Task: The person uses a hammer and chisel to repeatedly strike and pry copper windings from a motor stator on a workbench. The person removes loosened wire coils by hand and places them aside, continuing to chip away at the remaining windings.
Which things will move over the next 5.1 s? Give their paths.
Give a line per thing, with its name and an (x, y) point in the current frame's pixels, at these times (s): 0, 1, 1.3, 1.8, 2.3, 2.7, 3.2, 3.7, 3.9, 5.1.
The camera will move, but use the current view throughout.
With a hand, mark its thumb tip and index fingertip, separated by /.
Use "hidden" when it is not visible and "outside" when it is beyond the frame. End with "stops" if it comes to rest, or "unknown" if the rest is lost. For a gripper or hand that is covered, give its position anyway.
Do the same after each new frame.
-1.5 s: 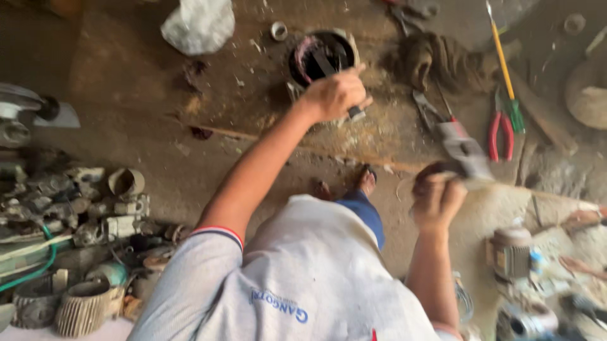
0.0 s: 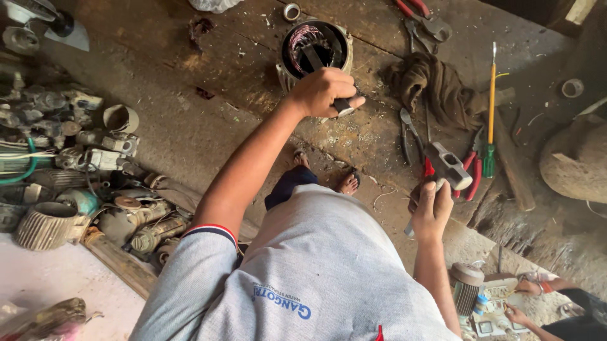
steel hammer: (438, 182) (464, 243) (465, 153) (503, 256) (497, 190) (377, 147) (376, 153) (503, 244) (357, 143) (351, 134)
flat steel chisel: (327, 80) (330, 81) (333, 85) (333, 80) (333, 78) (331, 74) (330, 75) (329, 71) (323, 70) (320, 62)
left hand: (361, 101)/(338, 100) (362, 93)/(340, 100) (363, 95)/(340, 101) (364, 92)/(342, 99) (365, 91)/(341, 97) (364, 82)/(343, 88) (360, 82)/(337, 89) (359, 82)/(337, 89) (357, 83)/(336, 88) (355, 79)/(332, 89)
right hand: (430, 181)/(424, 186) (403, 166)/(404, 159) (450, 149)/(449, 150) (458, 209)/(475, 206) (460, 193)/(457, 189) (371, 149)/(368, 156) (358, 155)/(361, 152) (433, 176)/(427, 176) (356, 147)/(358, 151) (347, 142)/(350, 147)

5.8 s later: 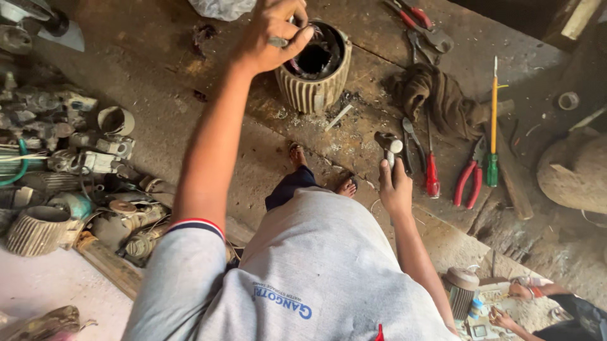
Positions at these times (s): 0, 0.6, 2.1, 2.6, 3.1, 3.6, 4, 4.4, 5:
steel hammer: (391, 158) (394, 162) (390, 158) (392, 157) (392, 159) (456, 242) (359, 158) (347, 140) (392, 136)
flat steel chisel: (287, 33) (325, 86) (308, 60) (319, 84) (327, 76) (328, 72) (327, 74) (325, 71) (309, 75)
left hand: (322, 40)/(300, 50) (360, 121)/(336, 112) (333, 61)/(308, 72) (348, 106)/(325, 105) (357, 104)/(332, 101) (358, 94)/(335, 95) (357, 97)/(335, 96) (356, 92)/(337, 92) (337, 98)/(321, 97)
right hand: (385, 163)/(386, 170) (388, 167)/(386, 171) (385, 162)/(392, 167) (385, 162)/(390, 168) (385, 165)/(391, 172) (409, 182)/(401, 167) (363, 162)/(369, 164) (341, 147)/(349, 144) (388, 136)/(396, 131)

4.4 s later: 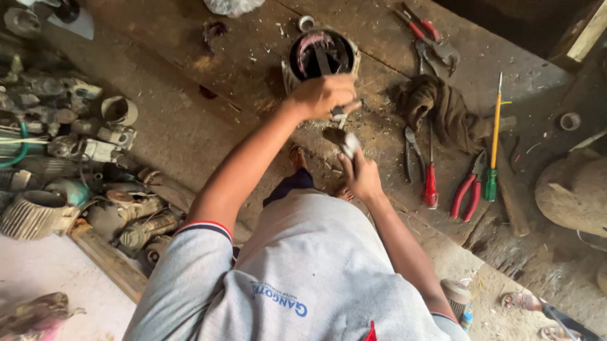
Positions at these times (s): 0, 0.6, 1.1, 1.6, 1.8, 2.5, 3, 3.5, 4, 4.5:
steel hammer: (349, 154) (393, 152) (390, 140) (390, 140) (390, 140) (409, 143) (416, 153) (412, 202) (409, 210) (411, 205)
flat steel chisel: (329, 83) (313, 87) (275, 103) (289, 81) (301, 58) (311, 107) (356, 119) (355, 126) (353, 122) (356, 116)
finned motor stator: (322, 63) (322, 63) (322, 81) (329, 81) (334, 82) (341, 84) stops
left hand: (358, 106)/(340, 105) (340, 112)/(324, 109) (287, 91)/(293, 89) (298, 74)/(294, 55) (311, 51)/(317, 36) (331, 106)/(323, 104) (399, 144)/(381, 144) (393, 163)/(368, 156) (389, 155)/(369, 153) (401, 141)/(385, 141)
right hand: (341, 159)/(348, 156) (387, 150)/(395, 146) (366, 59)/(371, 44) (353, 101)/(368, 77) (351, 116)/(371, 91) (393, 154)/(405, 135) (412, 155)/(423, 148) (410, 212)/(407, 217) stops

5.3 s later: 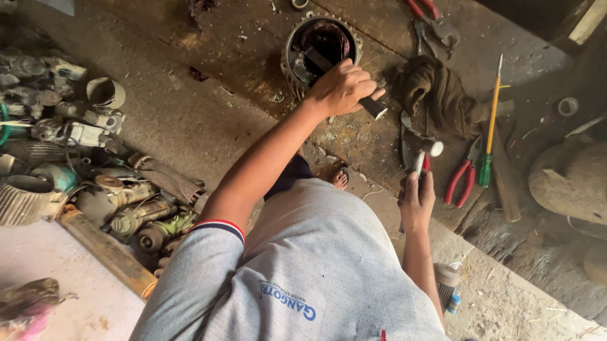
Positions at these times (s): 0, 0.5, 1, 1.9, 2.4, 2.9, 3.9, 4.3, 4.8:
steel hammer: (417, 169) (418, 168) (419, 168) (387, 151) (485, 244) (516, 205) (376, 142) (552, 240) (447, 151)
flat steel chisel: (345, 82) (346, 83) (348, 83) (345, 77) (348, 79) (347, 77) (339, 72) (336, 72) (339, 77)
left hand: (380, 93)/(361, 94) (382, 92)/(369, 91) (383, 94)/(365, 88) (382, 89)/(360, 91) (381, 89)/(364, 90) (380, 86)/(359, 91) (371, 77)/(354, 85) (370, 76)/(356, 82) (362, 71)/(353, 81)
right hand: (413, 174)/(410, 173) (414, 174)/(410, 175) (415, 174)/(412, 171) (383, 155)/(382, 154) (445, 193)/(429, 179) (479, 198)/(470, 193) (377, 149)/(376, 147) (542, 225)/(524, 220) (439, 160)/(433, 162)

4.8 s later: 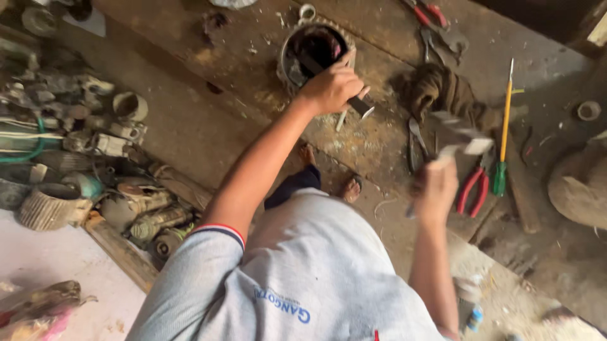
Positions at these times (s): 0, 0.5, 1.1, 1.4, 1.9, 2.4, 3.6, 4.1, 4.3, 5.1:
steel hammer: (446, 156) (385, 144) (397, 147) (396, 153) (406, 155) (405, 147) stops
flat steel chisel: (336, 84) (331, 82) (337, 77) (331, 67) (326, 81) (388, 141) (408, 178) (403, 170) (398, 164) (386, 145)
finned motor stator: (316, 59) (316, 59) (316, 59) (316, 59) (316, 59) (316, 59) (316, 59) (316, 59) (316, 59) (334, 60)
cut bundle of copper windings: hidden hidden (327, 25) (327, 25) (327, 25) (327, 25) outside (225, 32) stops
left hand: (359, 78)/(350, 88) (365, 80)/(349, 89) (363, 75)/(349, 83) (362, 77)/(349, 79) (363, 102)/(348, 98) (399, 188)/(393, 169) outside (222, 47)/(211, 25) (262, 56)/(258, 36) (354, 105)/(348, 76)
right hand: (438, 166)/(433, 168) (382, 148)/(380, 155) (397, 156)/(397, 149) (389, 158)/(387, 161) (403, 164)/(412, 159) (407, 144)/(391, 139) (401, 178)/(403, 174) (393, 170)/(394, 168) (393, 169)/(393, 167) (386, 158)/(384, 145)

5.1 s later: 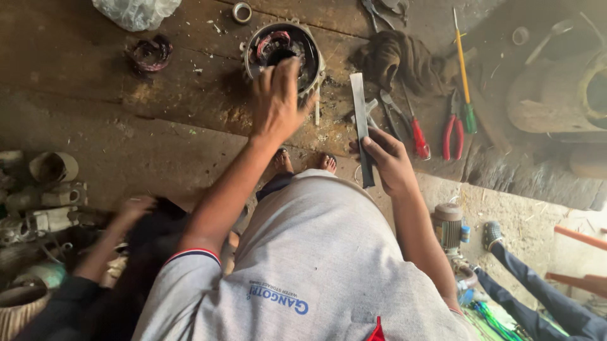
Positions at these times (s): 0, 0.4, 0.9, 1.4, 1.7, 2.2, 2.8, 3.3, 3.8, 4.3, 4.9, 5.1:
steel hammer: (374, 126) (378, 128) (383, 130) (388, 131) (388, 130) (388, 122) (380, 10) (308, 16) (289, 37) (328, 31) (414, 145) (434, 139)
flat steel chisel: (362, 130) (361, 124) (319, 86) (327, 77) (336, 71) (334, 101) (262, 154) (246, 159) (246, 148) (260, 148) (265, 82) (259, 71)
finned motor stator: (283, 61) (285, 67) (285, 67) (285, 67) (285, 67) (285, 67) (285, 67) (285, 67) (285, 67) (285, 67) (297, 71) (298, 63)
left hand: (323, 100)/(307, 74) (381, 153)/(390, 158) (358, 102)/(359, 98) (365, 89)/(369, 78) (370, 77)/(375, 62) (379, 123)/(368, 116) (305, 166)/(288, 169) (283, 161)/(270, 166) (287, 156)/(272, 161) (295, 134)/(280, 137) (276, 85)/(250, 71) (272, 70)/(253, 53)
right hand: (366, 142)/(359, 130) (376, 130)/(366, 117) (380, 132)/(386, 125) (385, 130)/(389, 123) (386, 131)/(390, 123) (380, 129)/(389, 125) outside/(360, 17) (284, 4)/(294, 29) (266, 49)/(269, 49) (310, 22)/(316, 40) (400, 133)/(401, 126) (425, 125)/(426, 115)

